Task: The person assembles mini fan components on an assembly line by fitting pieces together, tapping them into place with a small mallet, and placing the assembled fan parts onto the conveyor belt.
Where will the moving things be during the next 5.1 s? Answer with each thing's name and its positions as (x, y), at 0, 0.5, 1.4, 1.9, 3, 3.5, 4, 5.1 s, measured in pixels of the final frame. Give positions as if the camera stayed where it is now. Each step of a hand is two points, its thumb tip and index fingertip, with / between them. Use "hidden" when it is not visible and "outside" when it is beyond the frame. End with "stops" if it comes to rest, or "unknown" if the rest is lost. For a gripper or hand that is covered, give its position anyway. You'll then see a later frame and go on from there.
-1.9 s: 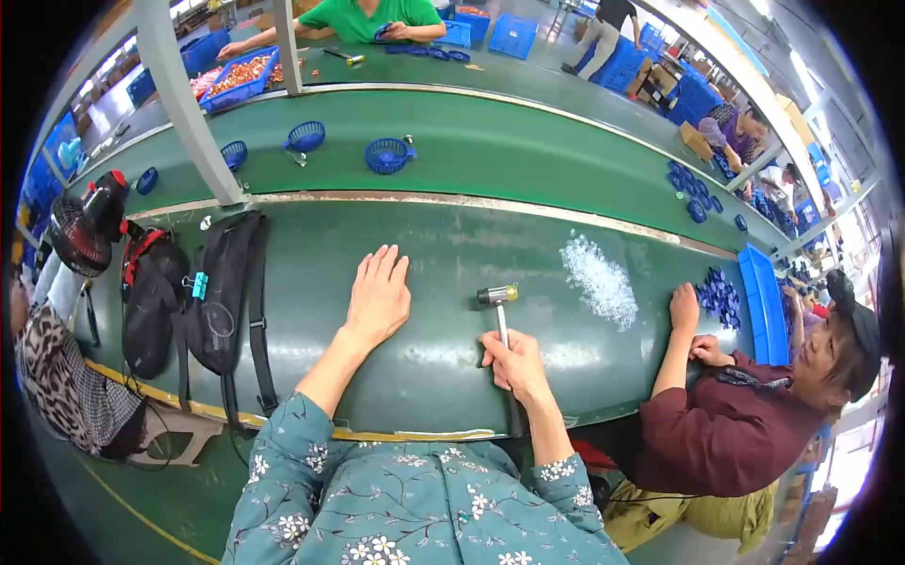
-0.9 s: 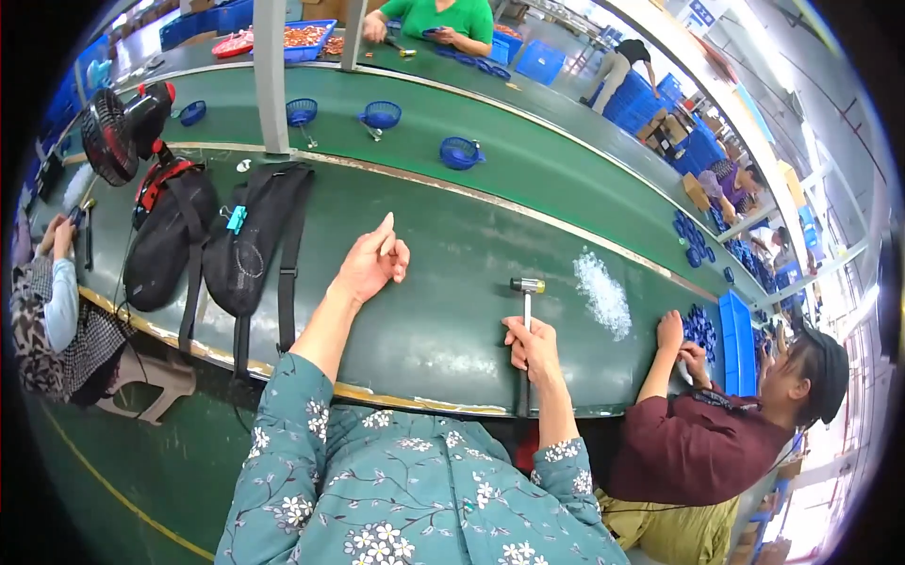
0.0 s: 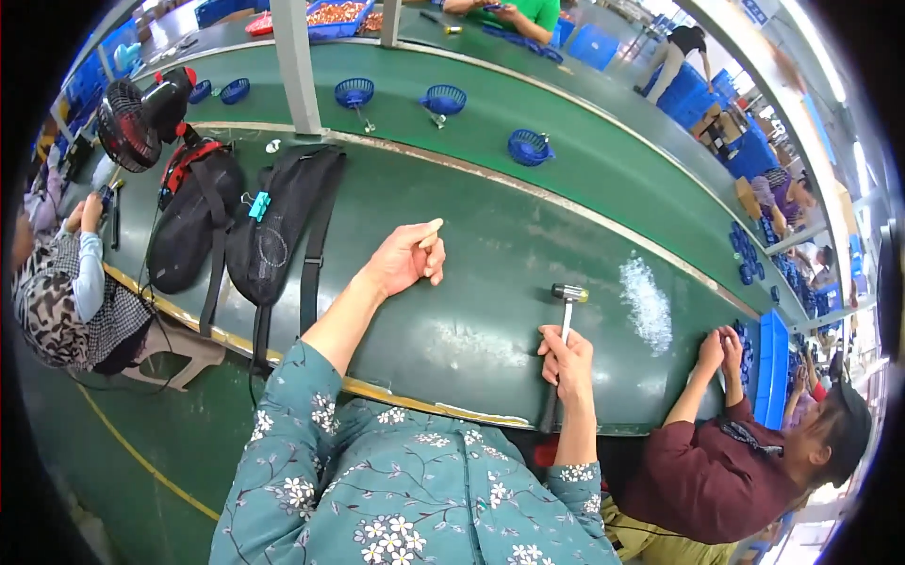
small mallet with black and yellow head: (566, 322) (561, 326) (543, 302) (545, 297) (524, 333) (536, 326) (499, 344) (564, 314)
blue fan grille with wired circuit board: (353, 93) (371, 95) (539, 286) (553, 295) (553, 280) (567, 282) (563, 295) (545, 298)
left hand: (433, 218)/(422, 243) (387, 136)/(380, 119) (468, 383)/(470, 373) (471, 317)/(472, 318) (498, 311)/(505, 323) (504, 316)/(502, 311) (489, 319)/(493, 330) (505, 360)/(520, 340)
right hand: (548, 330)/(543, 332) (546, 336)/(538, 338) (528, 303)/(526, 312) (532, 313)/(537, 318) (505, 361)/(508, 349) (532, 356)/(537, 340) (507, 362)/(512, 344) (561, 325)/(569, 314)

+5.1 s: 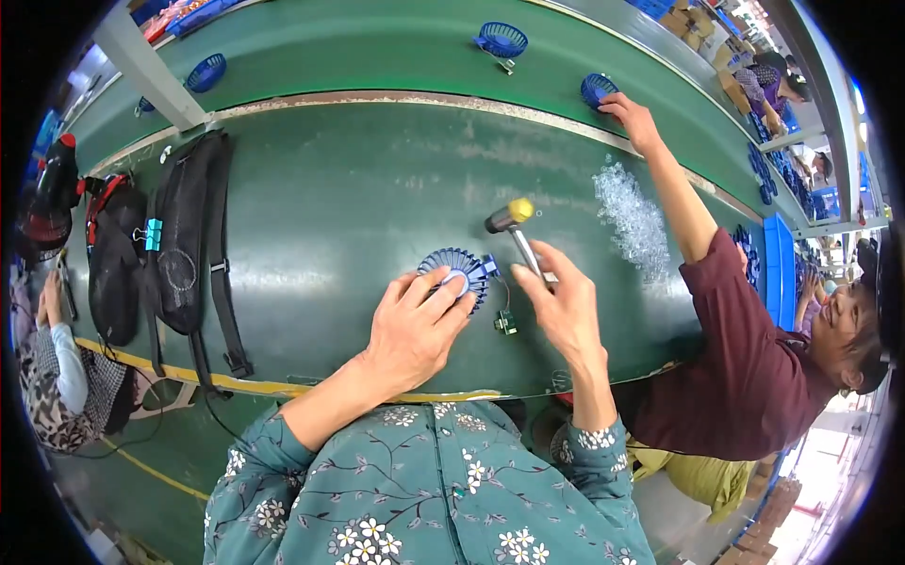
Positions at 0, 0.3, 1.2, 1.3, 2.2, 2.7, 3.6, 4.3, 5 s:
small mallet with black and yellow head: (526, 251) (514, 293) (606, 234) (581, 242) (533, 275) (512, 294) (572, 264) (638, 333) (632, 327)
blue fan grille with wired circuit board: (452, 280) (447, 280) (436, 297) (438, 298) (448, 315) (445, 315) (480, 255) (546, 49) (546, 49)
left hand: (459, 322)/(471, 298) (455, 322)/(468, 299) (451, 322)/(442, 258) (442, 320)/(438, 256) (456, 348)/(457, 275) (456, 343)/(452, 270) (483, 277)/(469, 222) (266, 82)/(248, 66) (271, 85)/(255, 66)
right hand: (524, 268)/(535, 250) (519, 315)/(524, 300) (589, 249)/(589, 248) (556, 262)/(551, 257) (503, 286)/(480, 290) (483, 307)/(488, 295) (531, 269)/(535, 259) (617, 295)/(576, 310) (605, 283)/(572, 307)

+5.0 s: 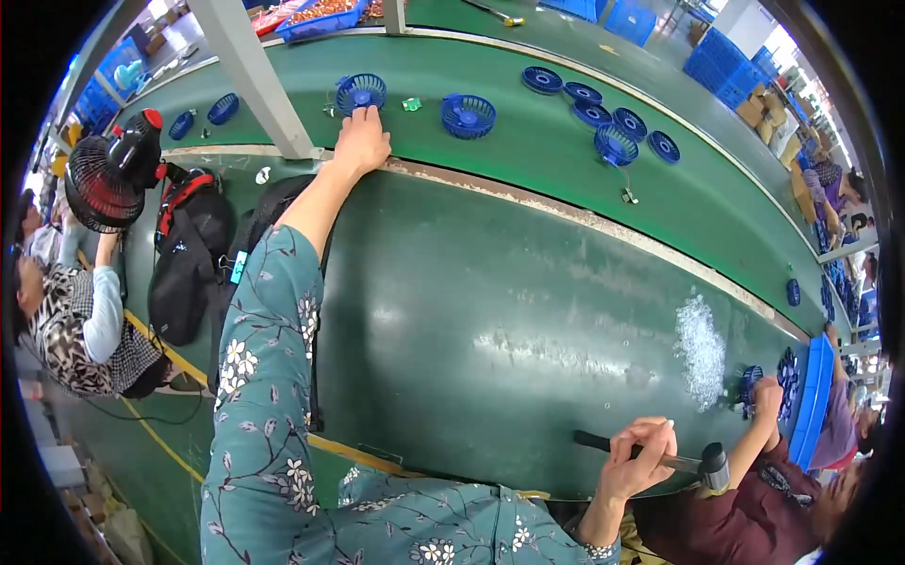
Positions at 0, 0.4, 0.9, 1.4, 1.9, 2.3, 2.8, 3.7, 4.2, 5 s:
small mallet with black and yellow head: (680, 463) (677, 462) (670, 408) (629, 384) (638, 372) (623, 358) (577, 412) (590, 411) (525, 440) (639, 397)
blue fan grille with wired circuit board: (468, 116) (468, 116) (585, 245) (596, 472) (597, 439) (583, 422) (562, 396) (559, 393) (571, 414) (535, 397)
left hand: (385, 134)/(371, 108) (454, 147)/(469, 117) (579, 255)/(558, 253) (591, 393)/(583, 405) (546, 422)/(545, 409) (551, 425)/(559, 416) (537, 401)/(547, 408) (536, 410)/(539, 409) (532, 403)/(537, 433) (525, 428)/(544, 416)
right hand: (669, 423)/(636, 438) (665, 423)/(634, 437) (646, 382)/(625, 379) (597, 398)/(590, 372) (611, 383)/(592, 375) (598, 375)/(582, 372) (542, 443)/(549, 418) (559, 436)/(566, 425) (538, 440)/(548, 424) (624, 418)/(633, 392)

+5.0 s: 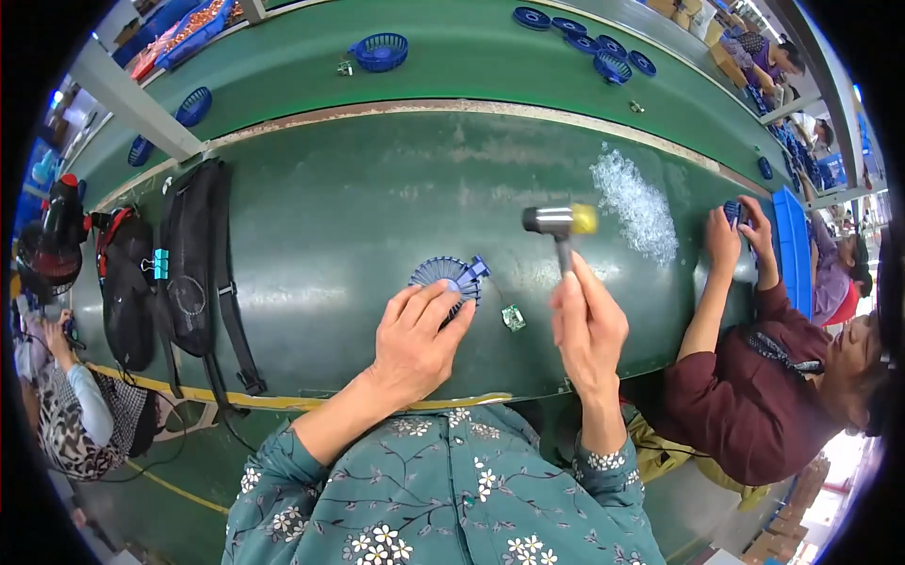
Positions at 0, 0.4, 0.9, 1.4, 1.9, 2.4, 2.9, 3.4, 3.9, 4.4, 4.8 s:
small mallet with black and yellow head: (564, 258) (594, 243) (614, 200) (587, 236) (523, 259) (520, 263) (525, 278) (554, 250) (624, 346) (614, 304) (562, 239)
blue fan grille with wired circuit board: (444, 287) (441, 291) (432, 287) (447, 299) (452, 332) (442, 339) (458, 335) (418, 282) (234, 66) stops
blue fan grille with wired circuit board: (140, 150) (140, 150) (140, 150) (140, 150) (140, 150) (140, 150) (140, 150) (140, 150) (140, 150) (153, 119) (201, 196)
left hand: (456, 329)/(467, 308) (450, 336)/(462, 313) (436, 320)/(427, 280) (447, 325)/(431, 258) (455, 354)/(447, 273) (458, 357)/(451, 277) (457, 352)/(445, 275) (456, 285)/(446, 235) (278, 102)/(258, 86) (263, 99)/(254, 100) (343, 166)/(359, 142)
right hand: (555, 286)/(556, 256) (581, 254)/(575, 267) (607, 215)/(614, 219) (556, 257)/(551, 251) (511, 275)/(502, 289) (501, 277)/(485, 291) (491, 303)/(485, 291) (517, 267)/(519, 263) (588, 298)/(559, 313) (583, 276)/(561, 295) (530, 236)/(517, 233)

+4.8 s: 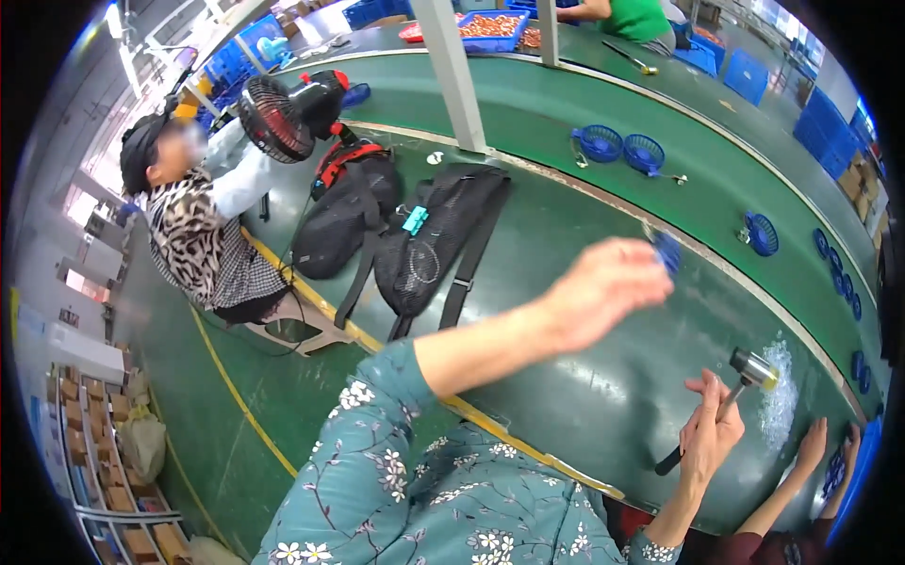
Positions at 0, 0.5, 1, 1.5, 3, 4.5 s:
small mallet with black and yellow head: (733, 395) (722, 382) (715, 355) (692, 340) (672, 406) (718, 426)
blue fan grille with wired circuit board: (662, 254) (680, 395) (688, 398) (690, 397) (677, 364) (654, 385)
left hand: (650, 265)/(658, 252) (660, 389)/(670, 375) (641, 390)/(634, 393) (652, 408)/(649, 423) (644, 382)/(645, 387) (629, 418)/(647, 404)
right hand: (716, 383)/(706, 376) (703, 388)/(688, 390) (709, 358)/(682, 385) (687, 345)/(672, 383) (649, 424)/(656, 415) (702, 435)/(715, 413)

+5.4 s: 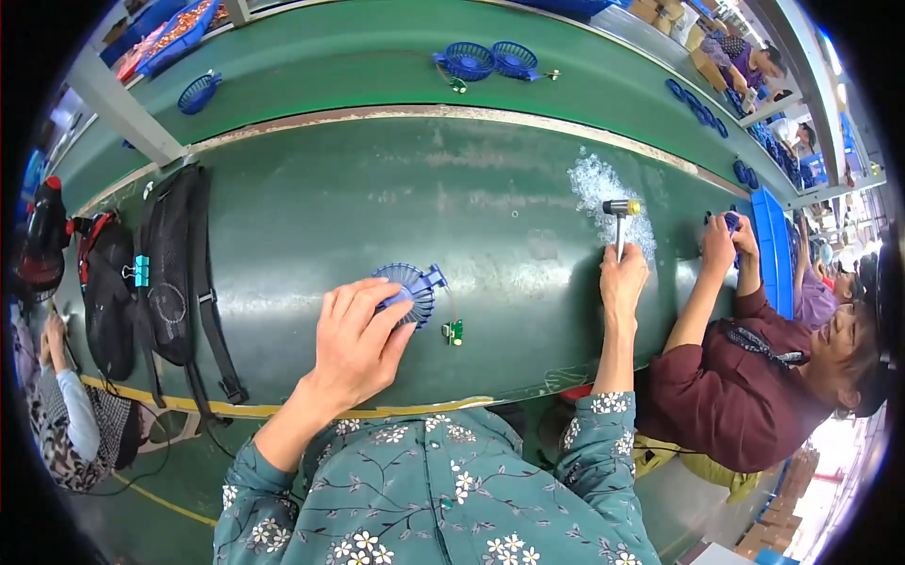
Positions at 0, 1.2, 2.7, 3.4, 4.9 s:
small mallet with black and yellow head: (619, 237) (499, 268) (628, 334) (633, 315) (521, 233)
blue fan grille with wired circuit board: (402, 295) (429, 323) (364, 41) stops
blue fan grille with wired circuit board: (90, 177) (90, 177) (90, 177) (186, 95) (453, 303)
left hand: (405, 329)/(408, 305) (438, 350)/(433, 281) (336, 110)/(321, 83) (212, 108)/(199, 95) (424, 311)/(442, 306)
right hand: (611, 247)/(616, 251) (478, 283)/(461, 295) (592, 280)/(565, 276) (610, 275)/(573, 296) (498, 248)/(477, 259)

